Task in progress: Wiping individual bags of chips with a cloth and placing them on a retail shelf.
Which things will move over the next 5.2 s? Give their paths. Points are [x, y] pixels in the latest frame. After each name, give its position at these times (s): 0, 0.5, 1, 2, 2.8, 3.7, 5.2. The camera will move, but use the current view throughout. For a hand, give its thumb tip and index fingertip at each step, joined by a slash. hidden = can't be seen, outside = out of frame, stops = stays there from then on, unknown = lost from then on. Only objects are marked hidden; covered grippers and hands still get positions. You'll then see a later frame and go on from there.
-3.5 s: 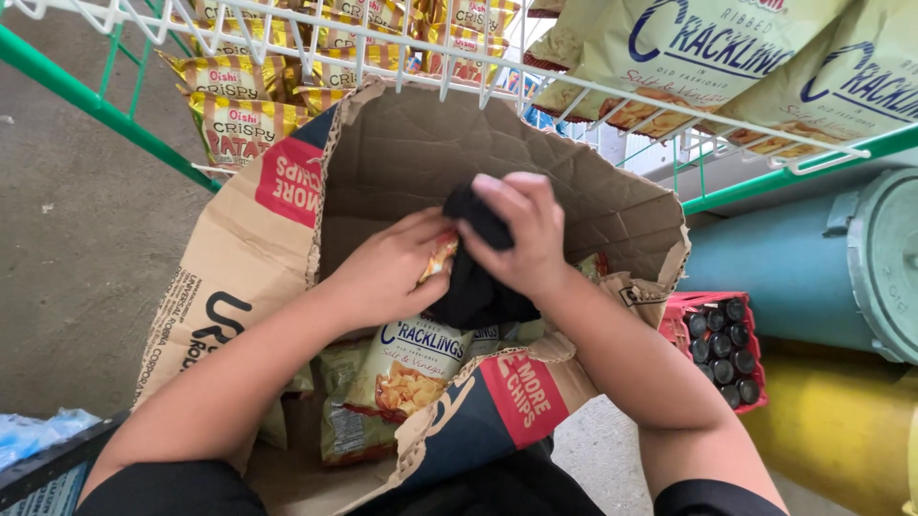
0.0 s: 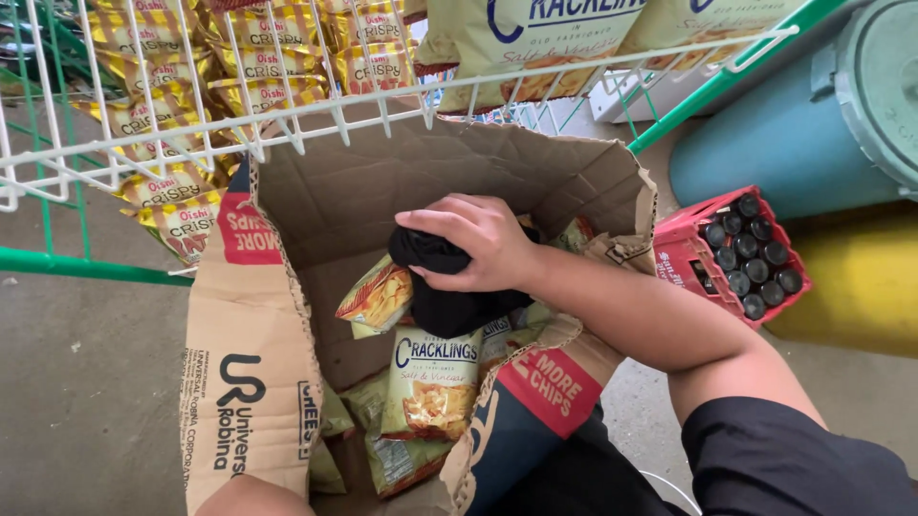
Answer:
black cloth: [456, 287] [456, 286] [443, 293] [455, 264] [450, 270] [455, 277] [434, 291]
pale yellow Cracklings chip bag: [377, 295] [377, 295] [377, 295] [392, 235] [388, 257] [379, 274] [361, 285]
right hand: [411, 262]/[400, 216] [409, 263]/[399, 219] [388, 283]/[369, 237] [438, 220]/[444, 165] [422, 213]/[421, 161] [423, 217]/[416, 175] [403, 272]/[391, 232]

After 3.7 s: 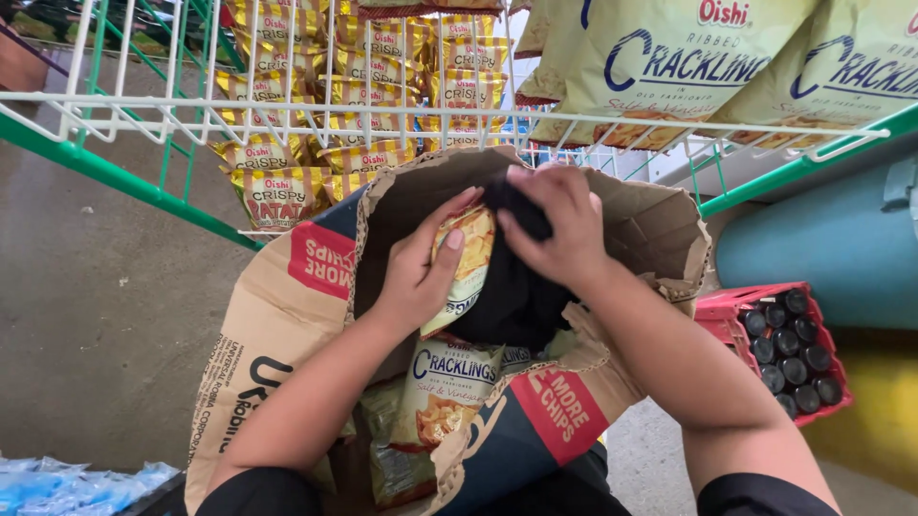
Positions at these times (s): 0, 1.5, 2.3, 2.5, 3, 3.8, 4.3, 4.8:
black cloth: [516, 282] [495, 291] [517, 276] [508, 287] [514, 281] [524, 274] [497, 292] [499, 296]
pale yellow Cracklings chip bag: [463, 262] [453, 268] [475, 244] [471, 254] [475, 245] [479, 252] [486, 226] [474, 238]
left hand: [457, 231]/[471, 190] [447, 239]/[468, 258] [434, 266]/[476, 217] [437, 265]/[480, 218] [433, 280]/[478, 227] [425, 277]/[477, 228] [450, 276]/[484, 218] [464, 285]/[476, 204]
right hand: [498, 218]/[504, 177] [467, 266]/[469, 226] [499, 209]/[507, 167] [490, 243]/[497, 200] [500, 219]/[507, 174] [539, 199]/[543, 151] [470, 299]/[472, 262] [472, 274]/[481, 230]

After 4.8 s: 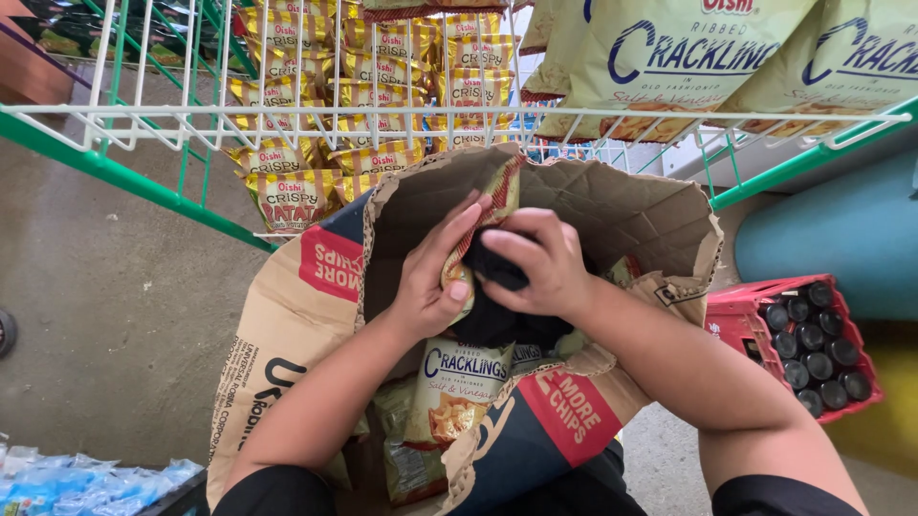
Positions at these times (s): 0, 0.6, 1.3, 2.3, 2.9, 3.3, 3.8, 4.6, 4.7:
black cloth: [505, 298] [510, 294] [509, 294] [514, 294] [521, 282] [515, 292] [517, 291] [506, 300] [511, 296]
pale yellow Cracklings chip bag: [473, 241] [474, 255] [476, 258] [469, 253] [469, 255] stops
left hand: [468, 288]/[478, 207] [476, 277]/[487, 209] [472, 275]/[496, 219] [460, 282]/[448, 185] [480, 282]/[477, 207] [478, 282]/[479, 209] [478, 282]/[483, 210] stops
right hand: [479, 276]/[485, 233] [487, 265]/[500, 221] [487, 260]/[496, 219] [484, 265]/[494, 221] [498, 214]/[510, 170] [487, 248]/[497, 202] [490, 245]/[497, 200] [482, 278]/[486, 233] [486, 260]/[494, 215]

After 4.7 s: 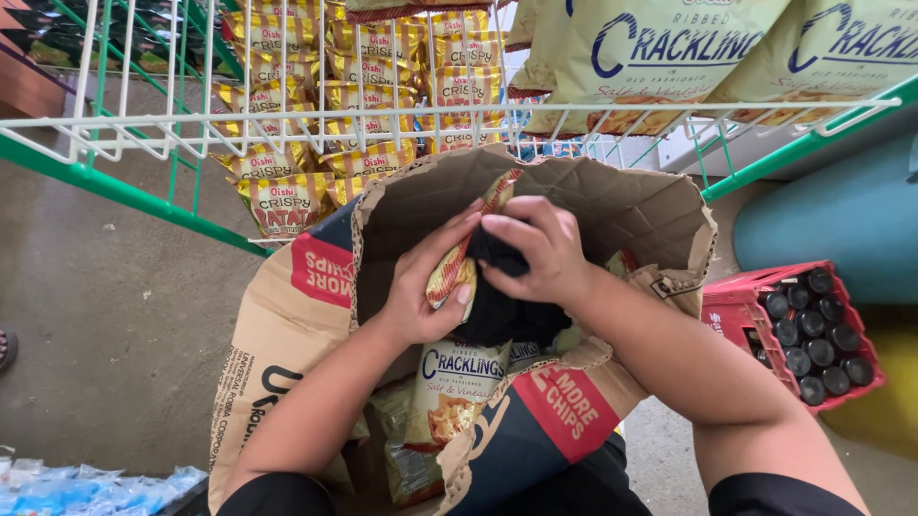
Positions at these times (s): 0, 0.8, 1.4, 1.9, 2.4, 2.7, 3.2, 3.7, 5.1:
black cloth: [505, 298] [517, 283] [490, 297] [487, 298] [492, 295] [503, 291] [503, 295] [493, 305] [511, 290]
pale yellow Cracklings chip bag: [459, 264] [461, 272] [450, 243] [461, 238] [466, 238] [454, 269] [451, 274] [454, 267] [435, 259]
left hand: [472, 288]/[477, 219] [464, 303]/[477, 233] [425, 274]/[441, 209] [436, 277]/[459, 207] [450, 290]/[475, 212] [431, 276]/[475, 205] [419, 247]/[482, 203] [416, 243]/[479, 205] [359, 277]/[424, 207]
right hand: [480, 263]/[485, 218] [502, 216]/[517, 174] [464, 301]/[463, 264] [455, 307]/[448, 272] [461, 290]/[458, 250] [471, 254]/[477, 210] [468, 256]/[472, 215] [457, 283]/[454, 243] [472, 249]/[480, 202]

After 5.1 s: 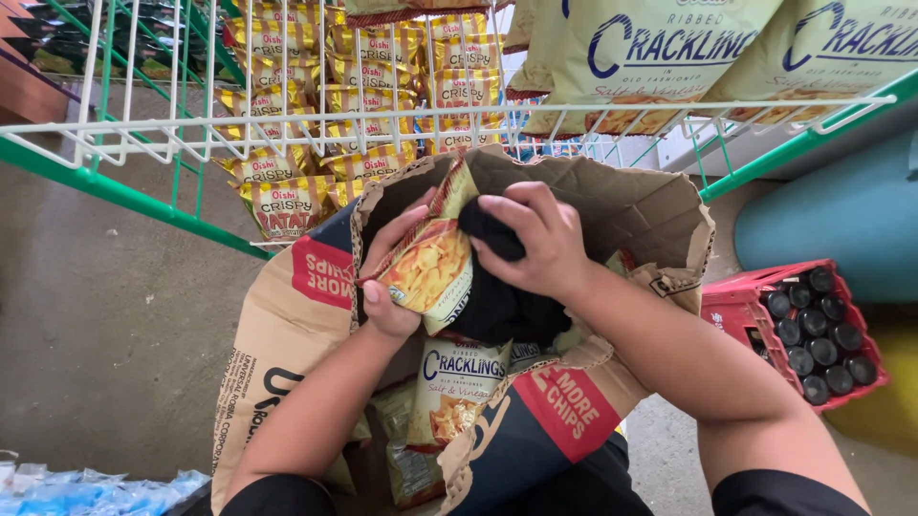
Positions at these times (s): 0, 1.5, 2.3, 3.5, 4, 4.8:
pale yellow Cracklings chip bag: [433, 261] [444, 273] [466, 242] [491, 216] stops
left hand: [359, 280]/[422, 210] [434, 260]/[468, 201] [490, 282]/[470, 193] [462, 244]/[479, 211] [457, 241]/[480, 208] [453, 244]/[471, 206]
right hand: [471, 251]/[478, 204] [470, 275]/[474, 225] [471, 249]/[474, 197] [482, 263]/[479, 219] [493, 264]/[488, 213] [479, 269]/[479, 228]

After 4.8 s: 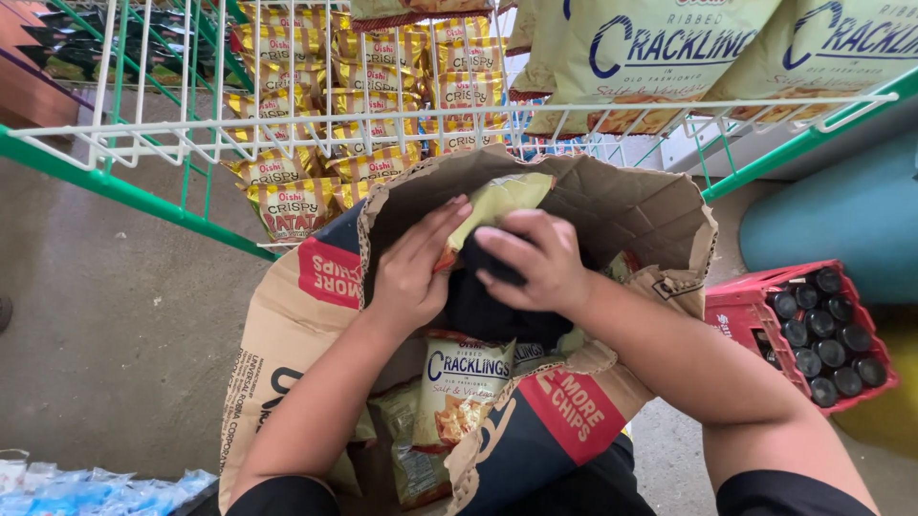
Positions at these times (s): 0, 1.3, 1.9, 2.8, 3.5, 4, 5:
black cloth: [499, 298] [510, 277] [503, 275] [505, 280] [507, 287] [513, 297] [512, 283]
pale yellow Cracklings chip bag: [491, 211] [466, 224] [458, 216] [450, 218] [453, 218] [462, 255] [458, 255]
left hand: [452, 244]/[470, 207] [437, 255]/[463, 221] [431, 258]/[448, 214] [408, 250]/[412, 210] [395, 267]/[401, 215] [490, 303]/[471, 201] [473, 267]/[474, 220]
right hand: [479, 269]/[478, 229] [502, 199]/[511, 159] [498, 205]/[507, 164] [495, 221]/[510, 179] [504, 235]/[548, 152] [485, 271]/[482, 223] [491, 235]/[502, 198]

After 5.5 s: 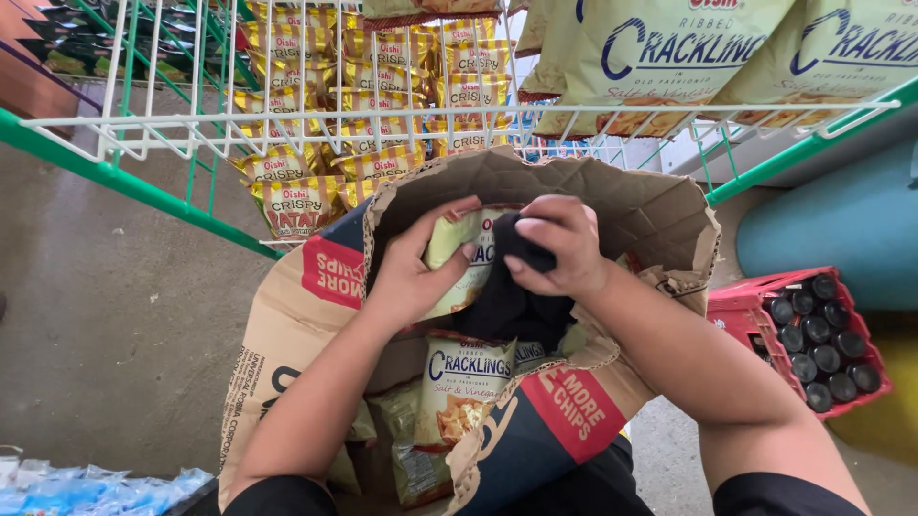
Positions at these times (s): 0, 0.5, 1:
left hand: [474, 261]/[474, 210] [478, 267]/[486, 235] [472, 261]/[477, 224]
right hand: [504, 261]/[514, 225] [492, 255]/[496, 218] [485, 260]/[489, 229]

